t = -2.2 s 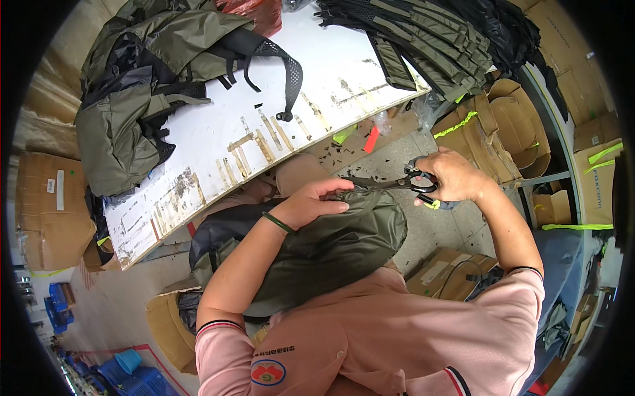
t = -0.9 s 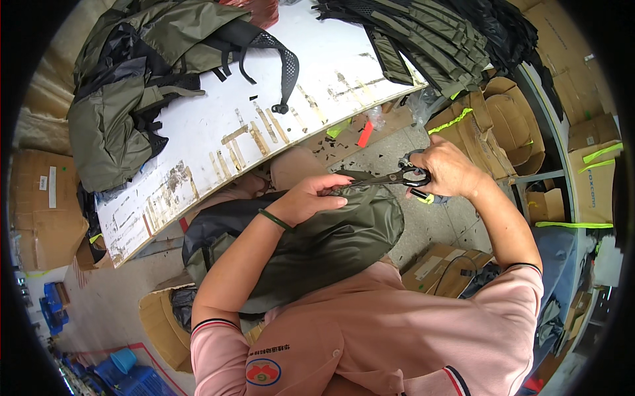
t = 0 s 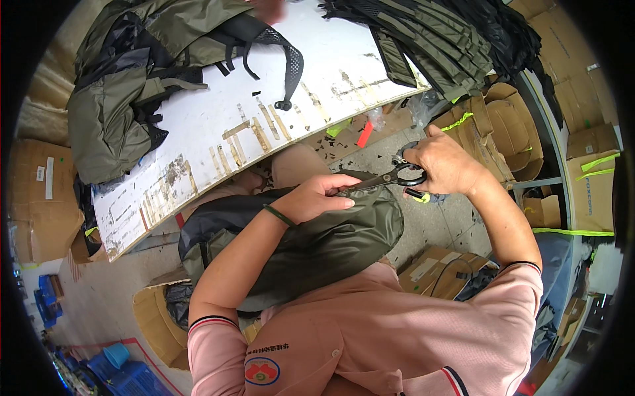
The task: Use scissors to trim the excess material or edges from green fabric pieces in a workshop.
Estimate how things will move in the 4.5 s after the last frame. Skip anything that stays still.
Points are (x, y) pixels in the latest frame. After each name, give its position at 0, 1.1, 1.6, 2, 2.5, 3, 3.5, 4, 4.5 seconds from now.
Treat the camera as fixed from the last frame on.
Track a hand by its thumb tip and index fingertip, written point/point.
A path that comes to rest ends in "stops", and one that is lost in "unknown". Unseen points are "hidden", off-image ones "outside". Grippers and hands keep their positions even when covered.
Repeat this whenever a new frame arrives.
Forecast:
black scissors with neon tape: (389, 177) (384, 155) (389, 164) (382, 179) (359, 180) (364, 186) (362, 188) (355, 188) (352, 188)
olive green and black fabric bag: (317, 241) (292, 241) (288, 248) (290, 251) stops
left hand: (351, 207)/(363, 187) (305, 203)/(302, 186) (297, 219)/(297, 209) (307, 224)/(308, 214) stops
right hand: (410, 194)/(421, 169) (382, 180)/(386, 173) (393, 186)/(394, 177) (396, 192)/(401, 176) (385, 190)/(385, 163) (390, 201)/(396, 176) (385, 203)/(395, 175) (379, 206)/(387, 174) (374, 204)/(383, 175)

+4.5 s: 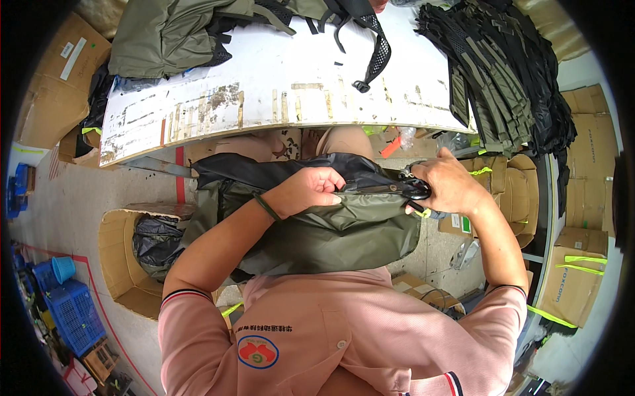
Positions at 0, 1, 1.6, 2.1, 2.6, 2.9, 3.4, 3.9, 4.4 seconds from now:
black scissors with neon tape: (397, 187) (390, 187) (384, 188) (383, 188) (405, 180) (431, 159) (403, 150) (278, 167) (276, 171)
olive green and black fabric bag: (313, 226) (313, 226) (311, 227) (310, 227) (313, 224) (312, 207) (280, 214) (235, 245) (230, 250)
left hand: (338, 203)/(344, 192) (338, 203)/(345, 193) (340, 202)/(346, 191) (340, 201)/(347, 192) (330, 201)/(331, 190) (262, 185)/(258, 172) (242, 186)/(231, 178) (241, 197)/(227, 190) (241, 202)/(230, 195)
right hand: (411, 209)/(427, 187) (406, 207)/(420, 187) (399, 211)/(415, 186) (401, 203)/(412, 190) (417, 191)/(423, 179) (436, 172)/(444, 164) (400, 168)/(416, 152) (296, 190)/(305, 157) (295, 192)/(306, 163)

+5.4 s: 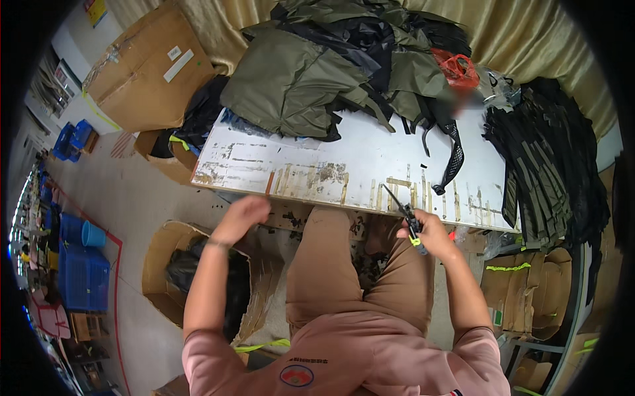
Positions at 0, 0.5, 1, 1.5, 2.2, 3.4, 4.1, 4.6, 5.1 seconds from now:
black scissors with neon tape: (408, 215) (420, 247) (480, 205) (508, 281) (470, 225) (483, 256) (464, 245) (455, 252) (457, 254)
olive green and black fabric bag: (288, 84) (302, 76) (364, 173) (395, 265) (407, 272) (411, 287) (381, 285) stops
left hand: (266, 211)/(268, 206) (292, 115)/(283, 118) (409, 235)/(389, 228) (369, 249)/(371, 236) (337, 219)/(337, 210) (291, 241)/(282, 231) (311, 262)/(316, 247) (299, 255)/(303, 243) (420, 273)/(427, 254)
right hand: (397, 236)/(413, 229) (408, 260)/(416, 251) (470, 221)/(456, 206) (481, 297)/(490, 285) (467, 241)/(472, 226) (464, 274)/(471, 269) (456, 260)/(473, 245) (442, 269)/(447, 259) (443, 276)/(449, 267)

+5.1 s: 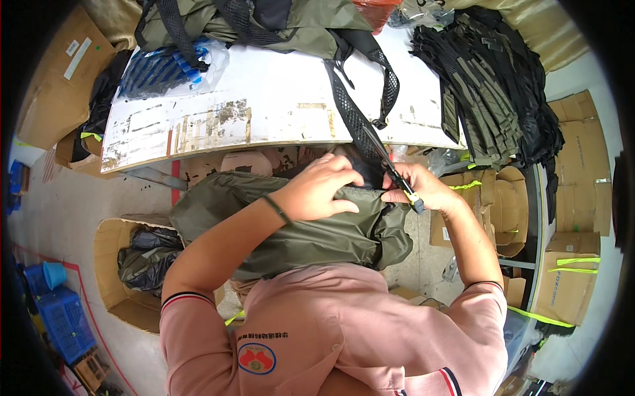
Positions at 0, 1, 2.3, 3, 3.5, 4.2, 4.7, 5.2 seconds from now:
black scissors with neon tape: (395, 175) (407, 196) (404, 198) (384, 190) (408, 199) (406, 201) (395, 202) (393, 195)
left hand: (354, 203)/(358, 179) (362, 213)/(373, 203) (363, 215)/(374, 204) (365, 216)/(376, 200) (362, 219)/(371, 204) (361, 221)/(370, 207) (360, 221)/(369, 207) (356, 217)/(364, 200)
right hand: (384, 203)/(388, 191) (427, 213)/(438, 193) (421, 221)/(433, 201) (393, 219)/(399, 195) (428, 218)/(438, 200) (425, 222)/(438, 203) (413, 221)/(424, 204) (402, 217)/(413, 200)

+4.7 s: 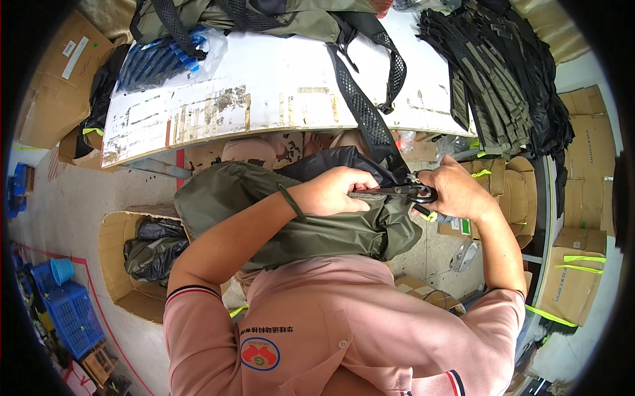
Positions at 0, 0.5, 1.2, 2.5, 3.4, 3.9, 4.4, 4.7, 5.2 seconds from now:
black scissors with neon tape: (403, 191) (401, 184) (407, 185) (406, 189) (381, 164) (310, 174) (308, 175) (295, 178) (290, 175)
olive green and black fabric bag: (306, 228) (301, 225) (304, 221) (305, 223) (289, 216) (277, 226) (274, 226) stops
left hand: (366, 211)/(376, 196) (361, 207)/(371, 189) (351, 171)/(346, 176) (361, 188)/(357, 189) (228, 199)/(226, 182) (232, 209)/(231, 189) stops
right hand: (420, 212)/(433, 195) (410, 208)/(421, 189) (410, 201)/(408, 193) (425, 203)/(434, 189) (382, 182)/(389, 161) (321, 200)/(331, 172) (318, 198)/(329, 175) (308, 204)/(320, 175) (307, 196)/(317, 170)

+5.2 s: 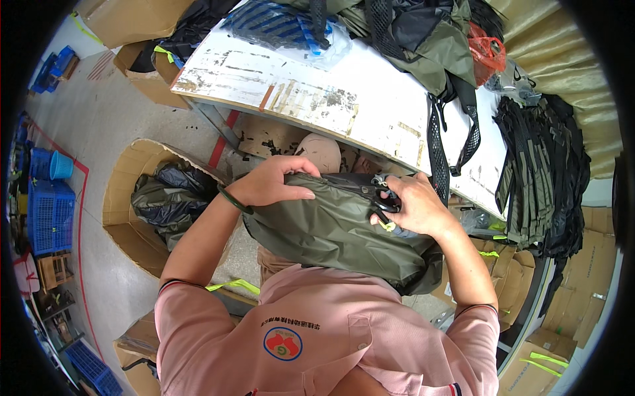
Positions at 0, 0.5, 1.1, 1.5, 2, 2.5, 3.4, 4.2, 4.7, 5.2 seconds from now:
black scissors with neon tape: (370, 192) (369, 194) (368, 197) (376, 205) (406, 224) (378, 204) (384, 206) (357, 182) (504, 235) (576, 269)
olive green and black fabric bag: (339, 231) (336, 232) (337, 235) (336, 234) (337, 231) (339, 239) (338, 240) (355, 248) (377, 2) (476, 183)
left hand: (311, 198)/(318, 179) (311, 201)/(317, 181) (315, 206)/(321, 187) (314, 206)/(319, 189) (294, 196)/(305, 179) (319, 212)/(331, 194) (327, 216)/(339, 198) (342, 216)/(350, 198) (318, 180)/(326, 163) (117, 124)/(130, 99)
right hand: (378, 216)/(394, 198) (372, 219)/(390, 201) (370, 227)/(387, 204) (371, 227)/(385, 211) (393, 242)/(406, 237) (382, 239)/(399, 210) (392, 236)/(408, 215) (352, 211)/(351, 193) unknown

